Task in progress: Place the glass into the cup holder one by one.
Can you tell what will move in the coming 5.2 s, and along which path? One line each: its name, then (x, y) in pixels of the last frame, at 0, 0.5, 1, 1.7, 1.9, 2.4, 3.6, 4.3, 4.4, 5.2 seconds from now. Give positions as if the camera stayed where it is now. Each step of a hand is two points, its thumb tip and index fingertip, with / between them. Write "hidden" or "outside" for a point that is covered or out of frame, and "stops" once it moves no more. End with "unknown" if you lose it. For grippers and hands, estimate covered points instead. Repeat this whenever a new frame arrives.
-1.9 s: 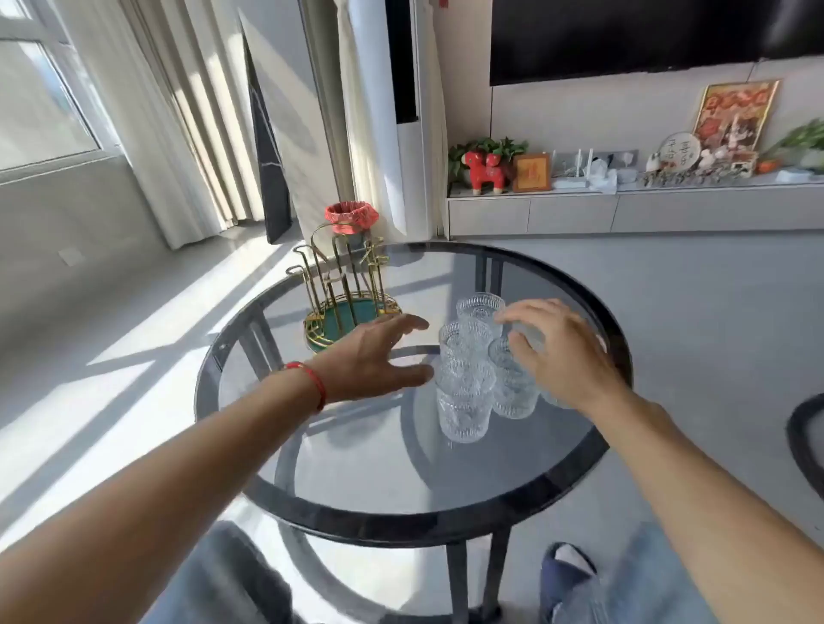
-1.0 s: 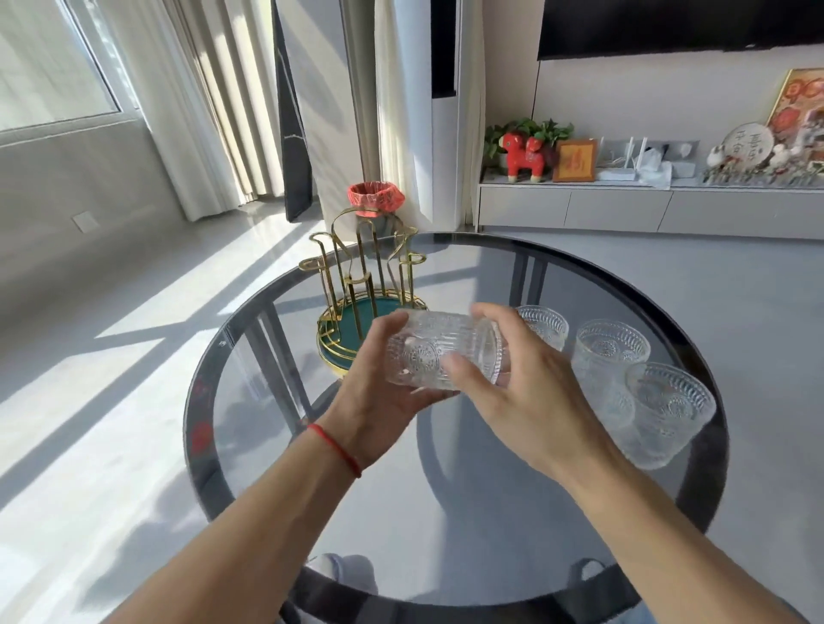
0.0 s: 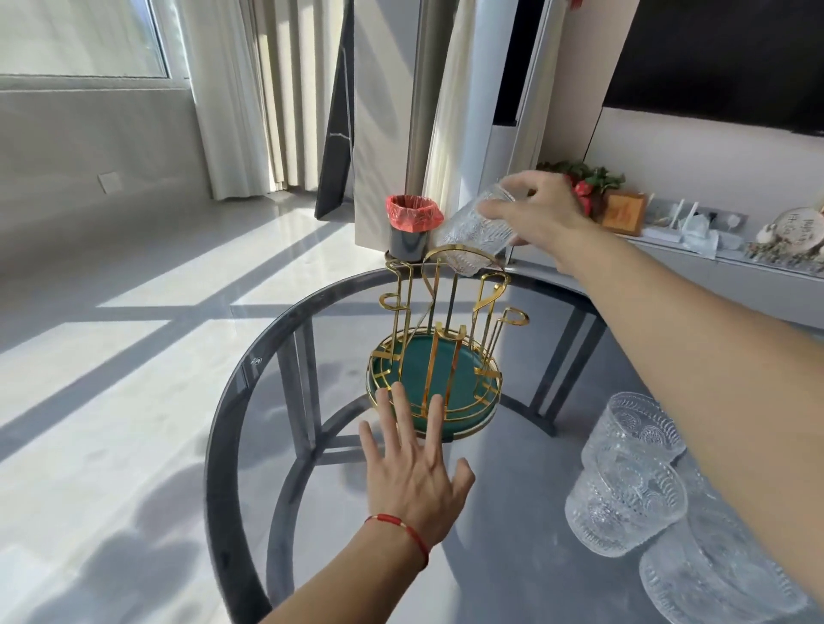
clear ribbed glass: (475, 232) (442, 280) (447, 287) stops
clear ribbed glass: (623, 502) (623, 502) (623, 502) (623, 502) (623, 502) (584, 501) (557, 260) (496, 302) (495, 304) (495, 310)
left hand: (465, 451)/(435, 389) (465, 451)/(436, 388) (467, 449)/(435, 389) (615, 537)/(601, 448) (635, 543)/(617, 443) (627, 525)/(572, 430) (462, 470)/(454, 420) (463, 467)/(452, 416) (463, 466)/(452, 414) (460, 469)/(444, 417)
right hand: (479, 204)/(500, 181) (442, 275)/(430, 242) (454, 241)/(441, 241) (674, 441)/(652, 439) (687, 474)/(664, 464) (668, 486)/(665, 475) (562, 232)/(589, 212) (497, 303)/(482, 260) (494, 306)/(478, 267) (682, 392)/(651, 364)

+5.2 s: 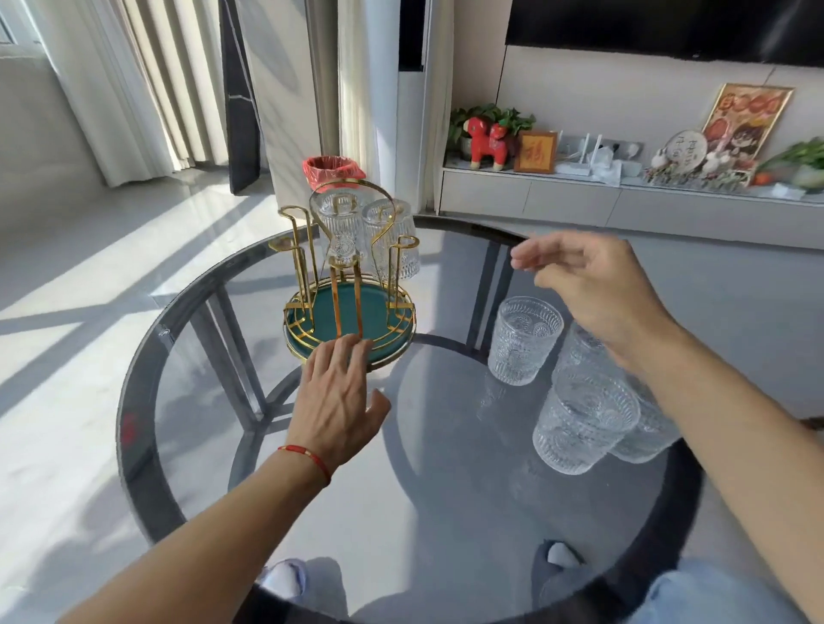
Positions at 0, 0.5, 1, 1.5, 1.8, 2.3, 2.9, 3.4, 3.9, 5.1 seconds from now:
clear ribbed glass: (583, 419) (583, 419) (578, 426) (484, 372) (472, 349) (308, 157) (284, 193) (295, 244) stops
clear ribbed glass: (646, 428) (646, 428) (646, 428) (646, 428) (646, 428) (646, 428) (646, 428) (646, 428) (646, 428) (655, 414)
left hand: (379, 392)/(360, 350) (556, 454)/(526, 380) (608, 454)/(570, 366) (479, 342)/(487, 349) (404, 349)/(387, 378) (382, 389)/(371, 349) (383, 383)/(370, 344) (374, 385)/(371, 345) (379, 379)/(372, 343) (502, 431)/(525, 394)
right hand: (544, 280)/(515, 259) (673, 375)/(650, 361) (685, 380)/(665, 365) (496, 398)/(507, 343) (489, 354)/(495, 328) (301, 129)/(338, 84) (244, 169)/(277, 126) (286, 235)/(273, 188) (347, 246)/(316, 208) (628, 419)/(663, 372)

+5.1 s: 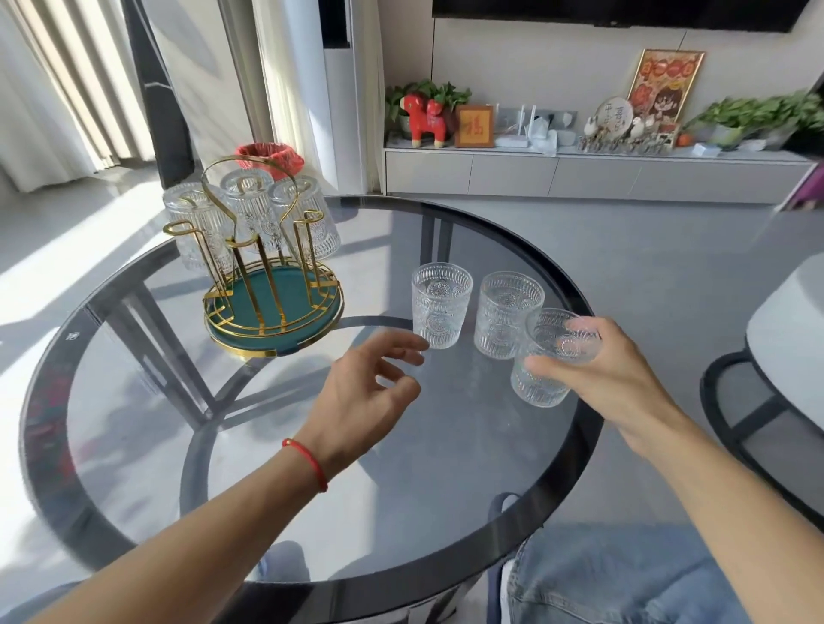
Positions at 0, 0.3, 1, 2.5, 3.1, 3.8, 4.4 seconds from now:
clear ribbed glass: (552, 356) (514, 369) (349, 282) (313, 249) stops
clear ribbed glass: (440, 305) (440, 305) (440, 305) (440, 305) (443, 299) (382, 341) (282, 232)
left hand: (408, 387)/(429, 351) (459, 393)/(444, 339) (301, 293)/(317, 293) (334, 357)/(334, 329) (454, 319)/(411, 265) (382, 340)/(352, 312) (299, 385)/(296, 333)
right hand: (525, 363)/(563, 319) (490, 383)/(490, 317) (364, 268)/(379, 246) (382, 301)/(375, 274) (465, 340)/(458, 340) (414, 325)/(407, 337) (272, 229)/(290, 161)

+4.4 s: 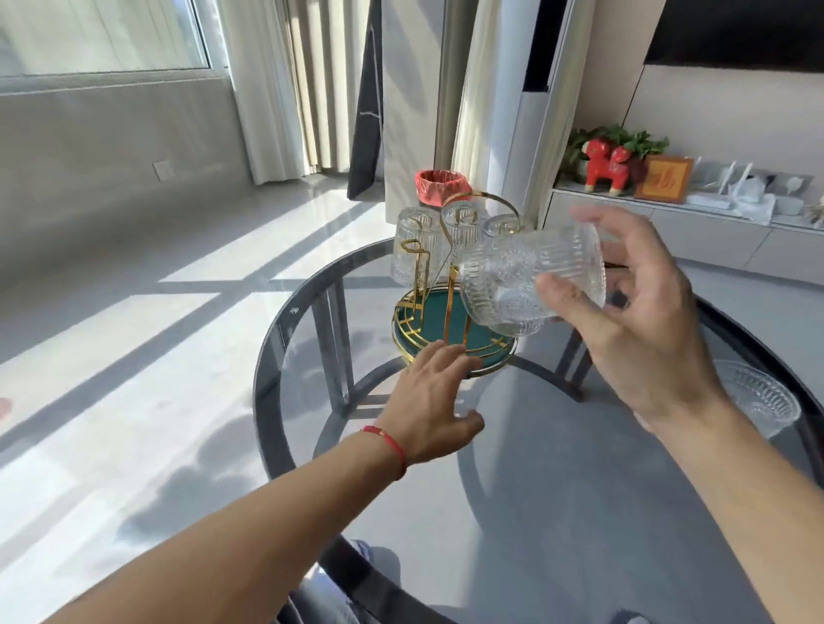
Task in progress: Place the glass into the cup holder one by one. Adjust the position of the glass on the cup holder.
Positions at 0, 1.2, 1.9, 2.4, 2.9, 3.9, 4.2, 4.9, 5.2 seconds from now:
clear ribbed glass: (532, 275) (411, 279) stops
clear ribbed glass: (751, 400) (751, 400) (726, 409) (670, 394) (549, 374) (467, 279) (457, 298) stops
left hand: (472, 415)/(478, 362) (473, 420)/(475, 380) (551, 429)/(560, 396) (615, 420)/(584, 373) (543, 371)/(527, 350) (469, 426)/(483, 381) (488, 417)/(481, 387) (492, 415)/(492, 369) (497, 416)/(491, 376)
right hand: (542, 275)/(572, 213) (418, 281)/(414, 236) (698, 410)/(792, 356) (633, 426)/(669, 361) (572, 372)/(564, 344) (445, 265)/(472, 221) (433, 289)/(457, 254) (575, 298)/(567, 271) (522, 295)/(524, 256)

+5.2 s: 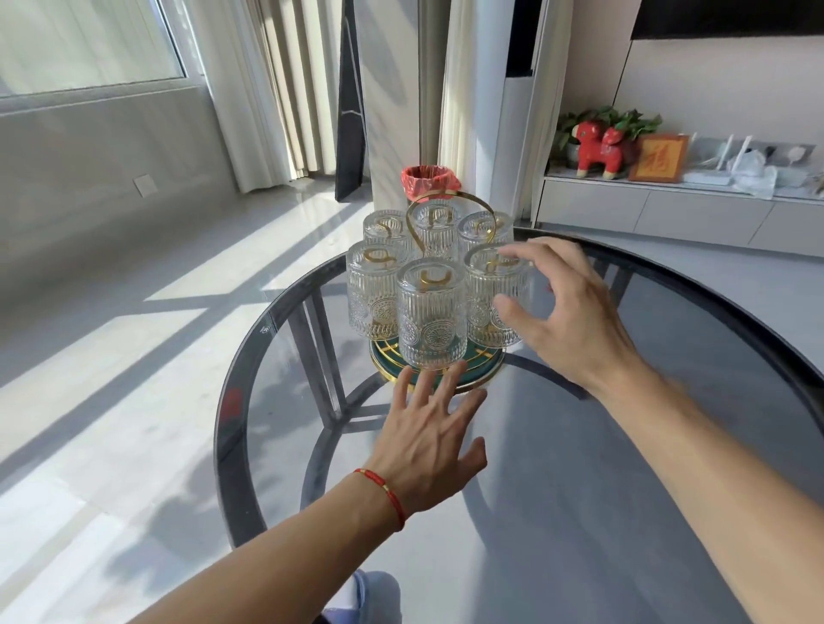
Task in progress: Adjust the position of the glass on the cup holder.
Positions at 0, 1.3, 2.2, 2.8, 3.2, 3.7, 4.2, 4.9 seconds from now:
right hand: (500, 302)/(501, 258) (496, 295)/(509, 252) (514, 291)/(515, 260) (550, 233)/(530, 234) (498, 206)/(500, 212) (488, 209)/(501, 223) (498, 210)/(515, 220) (482, 212)/(505, 226)

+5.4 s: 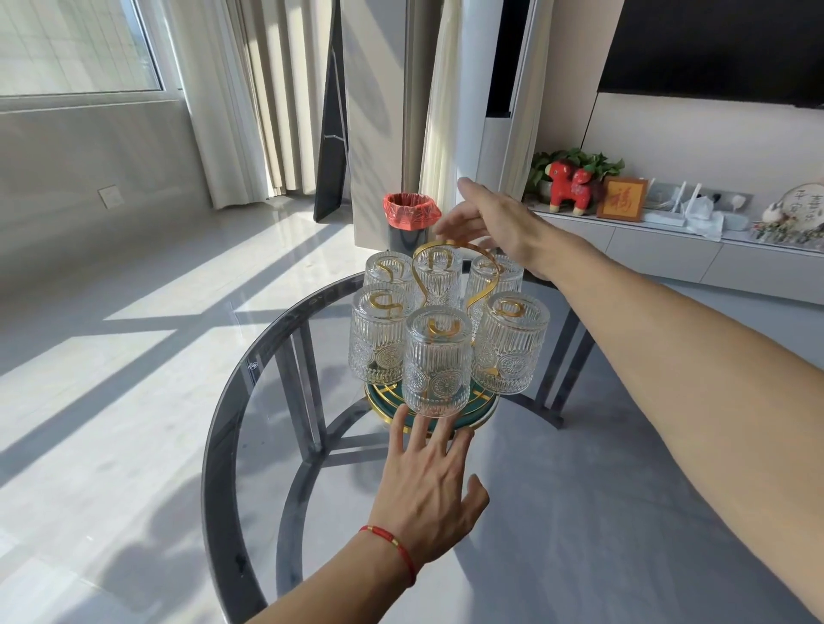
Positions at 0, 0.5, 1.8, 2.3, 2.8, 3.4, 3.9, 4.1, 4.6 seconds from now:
right hand: (460, 182)/(437, 238) (429, 192)/(426, 266) (428, 187)/(427, 252) (426, 194)/(427, 251) (418, 202)/(423, 246) (380, 234)/(377, 263) (378, 237)/(376, 262) (381, 235)/(375, 261) (392, 228)/(379, 268)

